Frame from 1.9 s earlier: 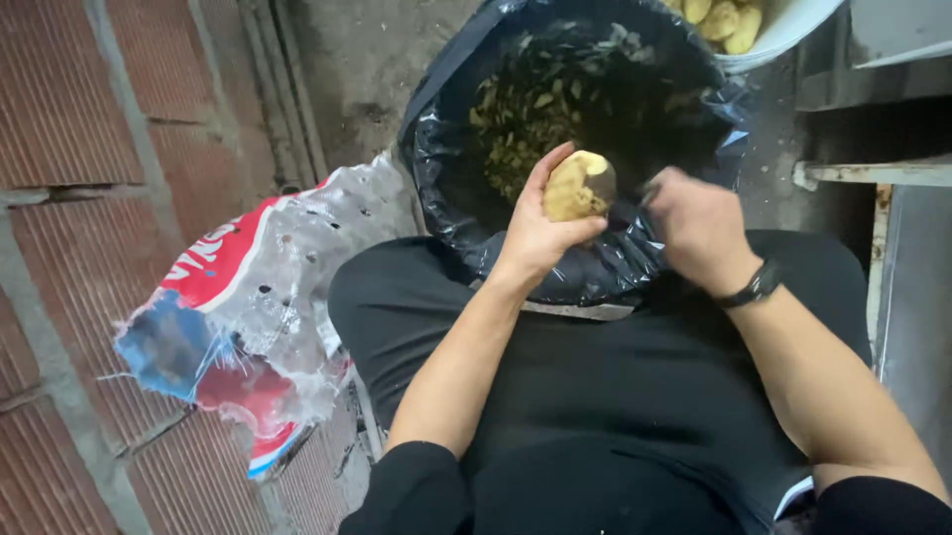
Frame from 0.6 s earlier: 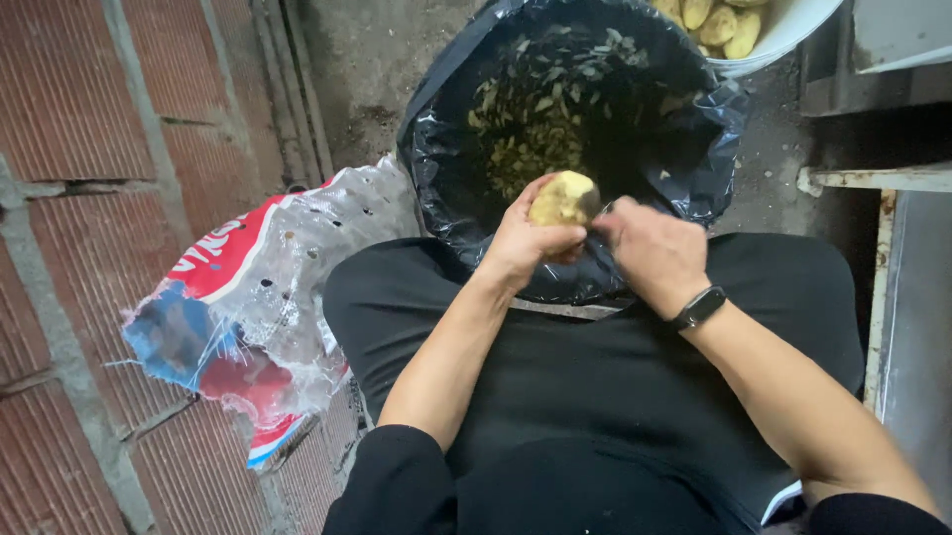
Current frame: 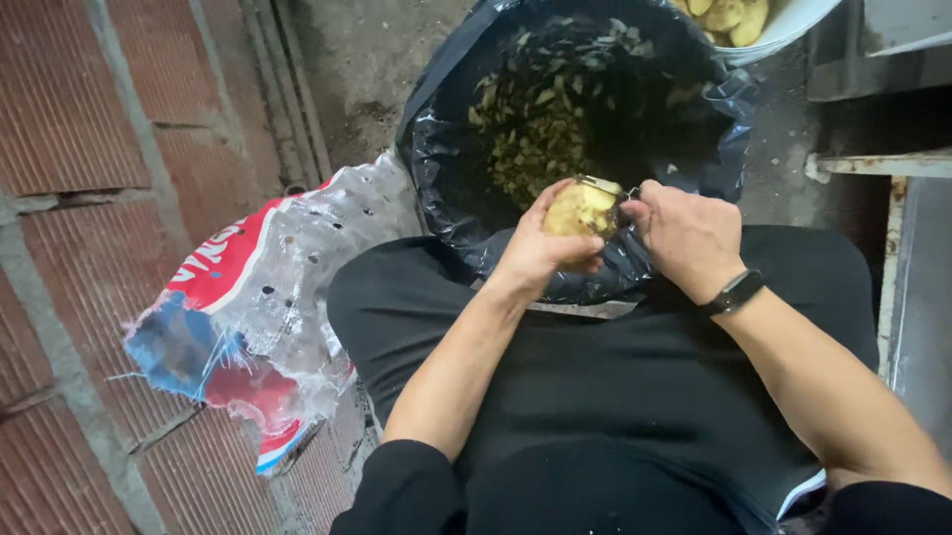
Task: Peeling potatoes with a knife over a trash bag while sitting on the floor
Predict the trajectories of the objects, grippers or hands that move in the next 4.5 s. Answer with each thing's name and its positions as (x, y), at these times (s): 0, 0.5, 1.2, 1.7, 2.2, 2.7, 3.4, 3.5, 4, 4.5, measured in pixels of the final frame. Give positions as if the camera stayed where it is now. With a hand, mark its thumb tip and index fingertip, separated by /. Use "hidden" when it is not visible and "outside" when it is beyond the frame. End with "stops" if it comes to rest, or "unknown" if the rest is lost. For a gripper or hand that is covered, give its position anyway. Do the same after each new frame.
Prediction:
metal peeler knife: (622, 193) (640, 166) (600, 216) (597, 230) (622, 178) (603, 214) (621, 221) (620, 197) (606, 235) (623, 237)
left hand: (600, 247)/(570, 177) (591, 231)/(572, 177) (604, 248)/(562, 177) (601, 239)/(565, 176) (604, 255)/(577, 192) (595, 255)/(565, 198) (591, 249)/(568, 192) (595, 261)/(586, 194) (602, 254)/(570, 193) (603, 248)/(562, 190)
right hand: (628, 205)/(655, 212) (652, 176)/(648, 192) (610, 227)/(615, 214) (601, 241)/(627, 237) (632, 191)/(658, 204) (614, 225)/(624, 226) (621, 227)/(632, 240) (626, 211)/(654, 219) (610, 250)/(642, 245) (615, 248)/(640, 239)

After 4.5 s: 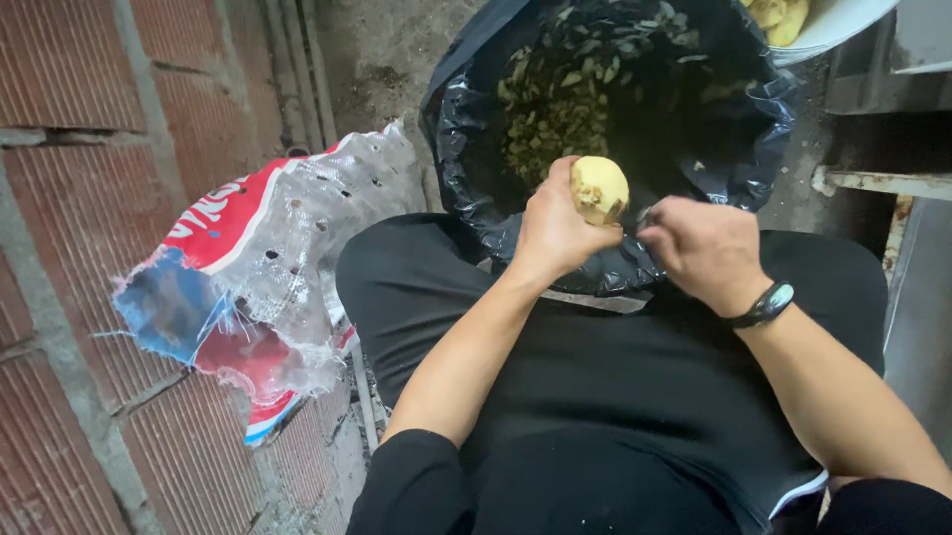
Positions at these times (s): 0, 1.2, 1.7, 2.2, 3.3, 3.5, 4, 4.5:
metal peeler knife: (644, 220) (669, 129) (631, 198) (638, 129) (648, 139) (652, 134) (288, 246) (341, 256)
red, white and blue woven potato sack: (260, 275) (260, 275) (260, 275) (260, 275) (260, 275) (263, 300) (263, 292) (247, 315)
left hand: (623, 230)/(582, 163) (578, 160)/(605, 140) (571, 156)/(588, 141) (571, 164)/(593, 161) (368, 349)/(324, 338) (380, 351)/(357, 334) (380, 320)/(379, 304) (316, 428)/(354, 338)
right hand: (635, 231)/(660, 223) (689, 149)/(661, 153) (636, 212)/(652, 205) (640, 143)/(665, 163) (647, 149)/(649, 137) (646, 136)/(645, 134) (315, 294)/(309, 262) (339, 280)/(344, 274)

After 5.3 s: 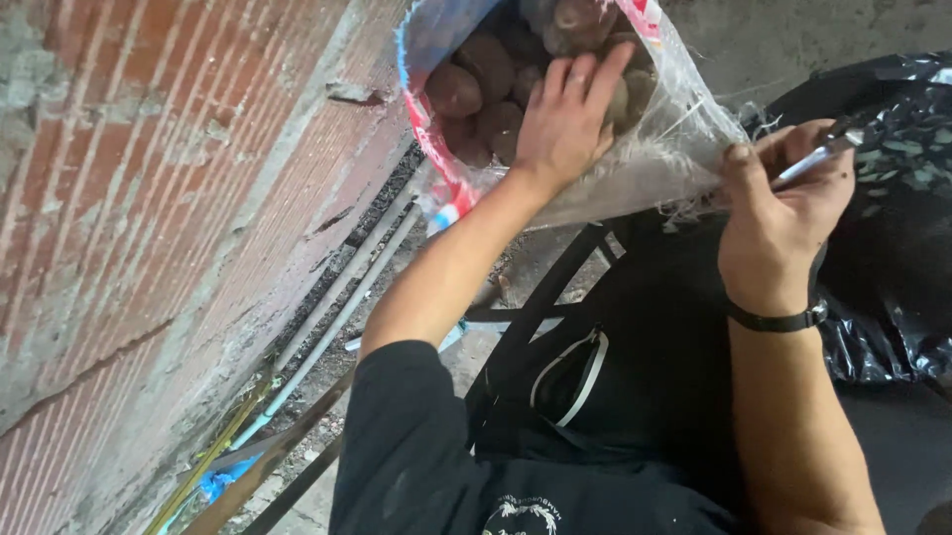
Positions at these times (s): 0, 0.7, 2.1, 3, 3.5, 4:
metal peeler knife: (826, 152) (854, 146) (827, 146) (840, 138) (857, 137) (832, 116)
red, white and blue woven potato sack: (565, 111) (560, 110) (559, 97) (566, 78) (567, 72) (558, 61)
left hand: (606, 122)/(623, 46) (581, 72)/(539, 9) (537, 140)/(521, 108) (584, 71)/(574, 42) (525, 49)/(516, 51) (575, 20)/outside
right hand: (740, 153)/(784, 143) (778, 135)/(825, 142) (744, 145)/(783, 156) (753, 141)/(802, 148) (757, 151)/(809, 156) (740, 121)/(767, 144)

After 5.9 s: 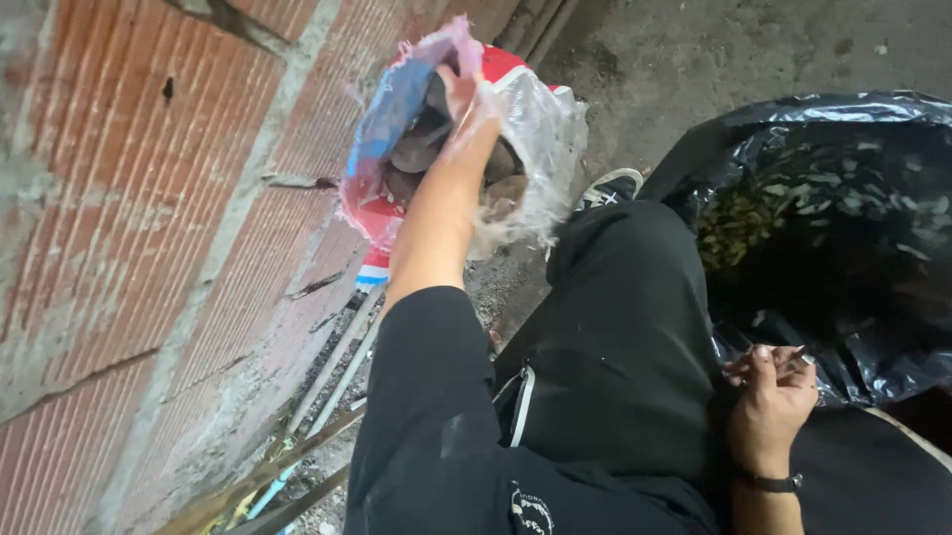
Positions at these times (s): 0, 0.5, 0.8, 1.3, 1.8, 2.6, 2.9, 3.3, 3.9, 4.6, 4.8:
metal peeler knife: (788, 360) (786, 353) (786, 350) (785, 340) (769, 339) (769, 302) (752, 289) (757, 300) (785, 344) (606, 190) (536, 163)
red, white and blue woven potato sack: (461, 152) (461, 152) (461, 152) (461, 152) (461, 152) (461, 152) (461, 152) (461, 152) (461, 152) (461, 152) (440, 154)
large roundish brown potato: hidden hidden hidden (439, 171) (441, 189) (446, 204) (403, 221) (456, 251) (626, 327) (414, 214) hidden
left hand: (485, 63)/(478, 45) (437, 53)/(440, 43) (428, 61)/(442, 50) (419, 196)/(407, 173) (409, 161)/(399, 159) (429, 213)/(431, 221) (382, 219)/(399, 213) (415, 240)/(444, 196) (579, 320)/(609, 282) (416, 221)/(401, 191) (451, 165)/(435, 147)
right hand: (768, 348)/(774, 359) (754, 341)/(761, 349) (753, 337)/(757, 346) (756, 333)/(761, 340) (742, 335)/(746, 348) (737, 302)/(737, 308) (727, 293)/(723, 294) (758, 301)/(734, 305) (784, 342)/(756, 344) (576, 217)/(592, 195) (515, 188)/(537, 166)

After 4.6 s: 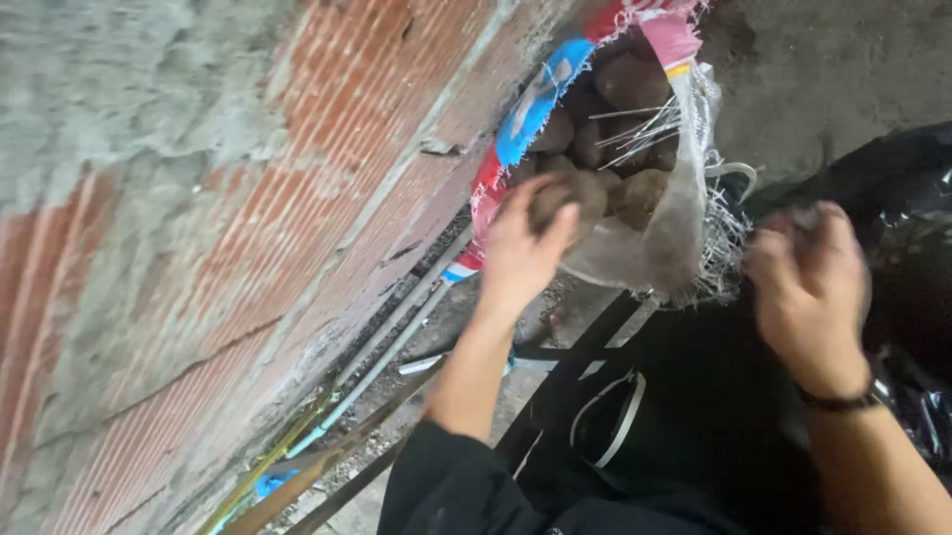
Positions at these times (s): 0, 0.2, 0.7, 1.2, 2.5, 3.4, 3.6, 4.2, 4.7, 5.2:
metal peeler knife: (803, 220) (711, 174) (777, 158) (779, 165) outside outside outside outside (940, 360) outside
red, white and blue woven potato sack: (598, 156) (585, 144) (598, 127) (594, 120) stops
long potato: hidden hidden hidden hidden (943, 283) (906, 289) (911, 290) outside (941, 294) (925, 328)
left hand: (572, 214)/(555, 178) (597, 158)/(580, 136) (546, 193)/(534, 161) (585, 94)/(568, 97) (918, 243)/outside (924, 250)/(911, 276) (928, 253)/(916, 276) outside outside/(939, 280) outside/(943, 309)
right hand: (755, 242)/(781, 222) (677, 197)/(712, 178) (703, 189)/(740, 175) (704, 183)/(740, 178) outside outside outside outside/(946, 361) outside/(937, 366) outside

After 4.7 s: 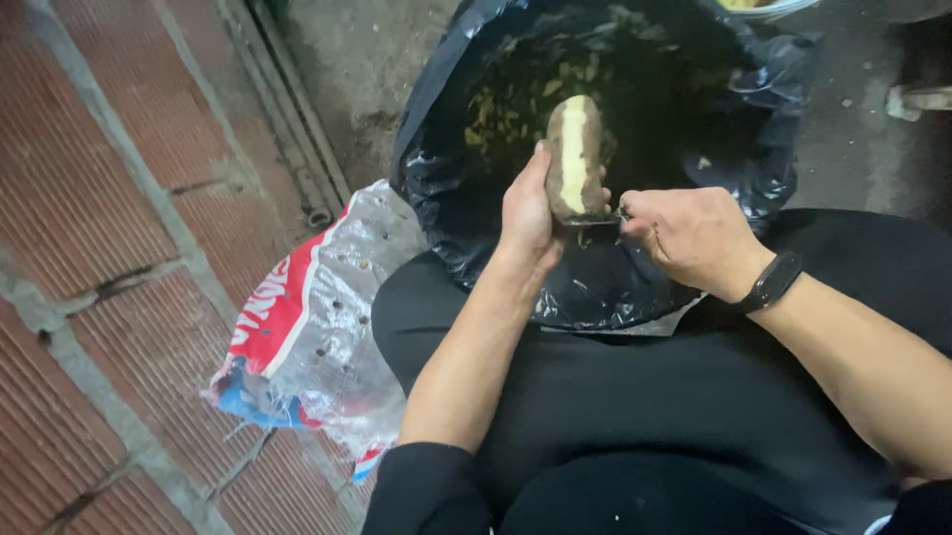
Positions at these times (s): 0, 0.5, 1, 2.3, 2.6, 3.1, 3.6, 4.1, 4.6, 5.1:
metal peeler knife: (608, 220) (630, 142) (618, 205) (647, 139) (599, 215) (608, 159) (598, 235) (635, 143) (613, 195) (631, 163)
long potato: (576, 160) (594, 194) (582, 179) (575, 189) (569, 188) (578, 207) (559, 192) (597, 221) (570, 203) (559, 194)
left hand: (536, 146)/(567, 151) (570, 167)/(590, 166) (551, 155)/(576, 163) (541, 167)/(571, 175) (534, 169)/(563, 173) (550, 178)/(574, 187) (523, 180)/(555, 173) (556, 191)/(596, 197) (538, 181)/(563, 173) (533, 179)/(545, 161)
right hand: (628, 223)/(627, 210) (640, 140)/(659, 160) (625, 216)/(647, 206) (646, 153)/(653, 170) (620, 222)/(624, 210) (619, 163)/(646, 179) (615, 237)/(621, 226) (639, 149)/(656, 168) (616, 212)/(639, 214) (631, 179)/(640, 178)

